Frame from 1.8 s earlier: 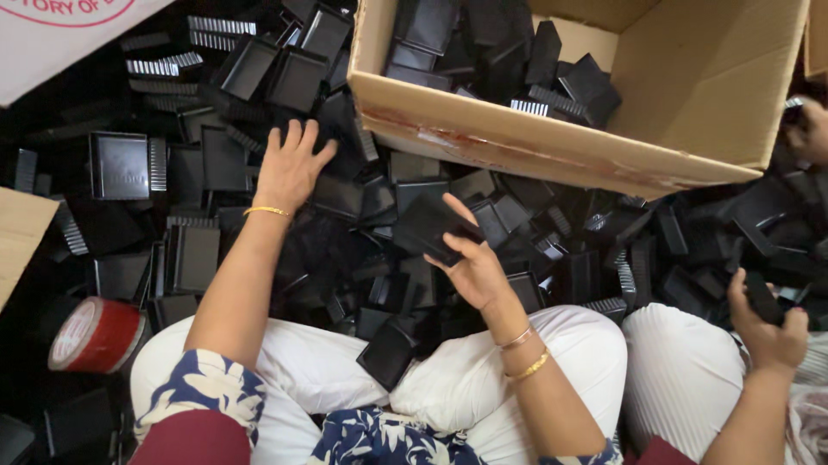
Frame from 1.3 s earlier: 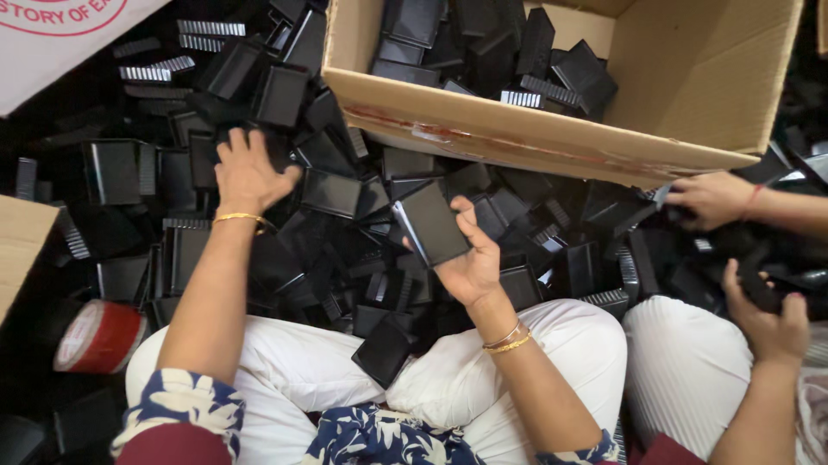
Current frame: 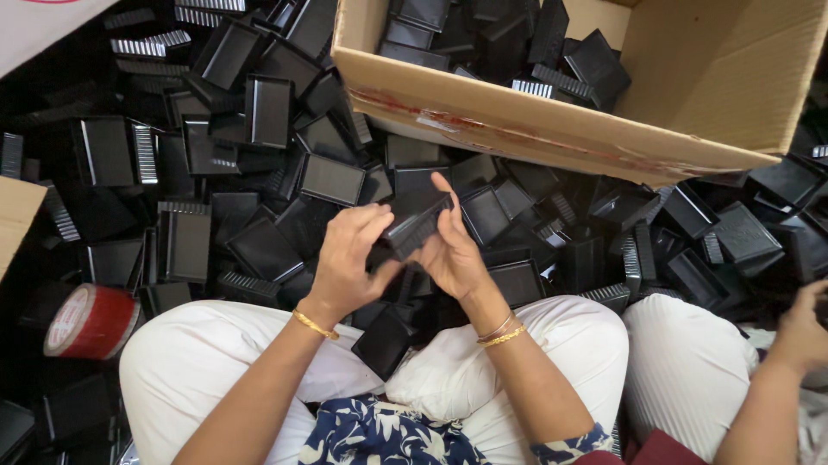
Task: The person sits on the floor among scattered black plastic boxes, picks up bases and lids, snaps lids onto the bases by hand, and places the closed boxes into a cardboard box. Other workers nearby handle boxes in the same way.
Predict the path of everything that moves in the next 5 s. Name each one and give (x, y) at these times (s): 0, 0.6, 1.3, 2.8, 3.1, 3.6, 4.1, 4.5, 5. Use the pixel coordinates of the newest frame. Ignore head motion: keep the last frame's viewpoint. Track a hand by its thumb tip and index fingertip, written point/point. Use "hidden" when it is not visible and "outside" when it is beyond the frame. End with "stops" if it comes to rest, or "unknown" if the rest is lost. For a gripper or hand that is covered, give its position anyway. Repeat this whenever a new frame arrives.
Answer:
black plastic box half: (422, 220) (416, 125) (512, 63) stops
black ribbed plastic box half: (409, 232) (402, 169) (517, 63) stops
black plastic box half: hidden hidden hidden (485, 221) (478, 237) (418, 236) (403, 239) (413, 243) (400, 230)
black ribbed plastic box half: hidden hidden hidden hidden (358, 238) (383, 235) (382, 241) (400, 242) (395, 221)
left hand: (398, 257)/(391, 216) (373, 150)/(357, 115) (366, 229)/(382, 213) (384, 239)/(387, 235) (371, 245)/(365, 233) (410, 267)/(362, 196) (408, 273)/(362, 196) (429, 283)/(388, 201) (380, 241)/(369, 213)
right hand: (442, 216)/(431, 181) (391, 246)/(403, 210) (363, 294)/(361, 258) (510, 206)/(507, 177) (500, 197)/(476, 202) (431, 238)/(418, 196) (418, 263)/(399, 212) (453, 227)/(436, 190) (423, 227)/(424, 206)

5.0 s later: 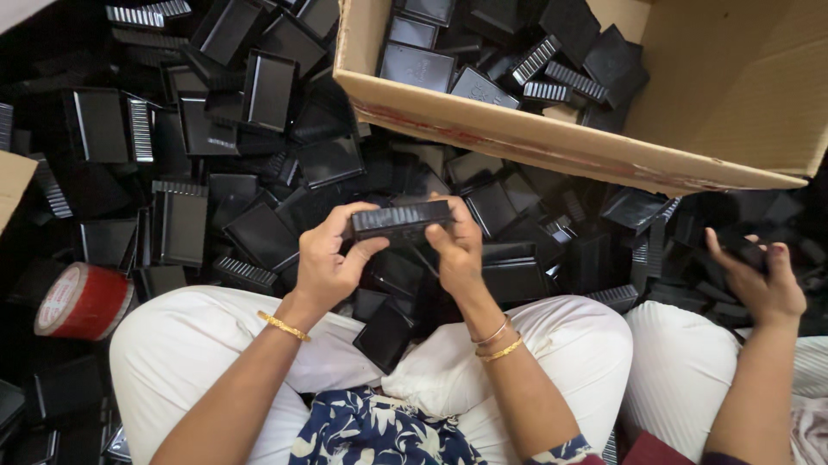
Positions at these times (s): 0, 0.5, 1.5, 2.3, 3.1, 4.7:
black plastic box half: (404, 225) (413, 167) (438, 6) stops
black ribbed plastic box half: (399, 216) (409, 161) (438, 11) stops
black plastic box half: hidden hidden (432, 222) (469, 206) (421, 227) hidden
black plastic box half: hidden hidden (358, 188) (406, 184) (378, 218) hidden
left hand: (384, 236)/(374, 208) (409, 19)/outside (391, 207)/(373, 202) (415, 183)/(405, 164) (388, 251)/(389, 206) (363, 15)/outside
right hand: (427, 223)/(428, 201) (394, 299)/(374, 248) (432, 246)/(454, 205) (457, 223)/(497, 172) (430, 247)/(437, 180) (371, 293)/(379, 267)

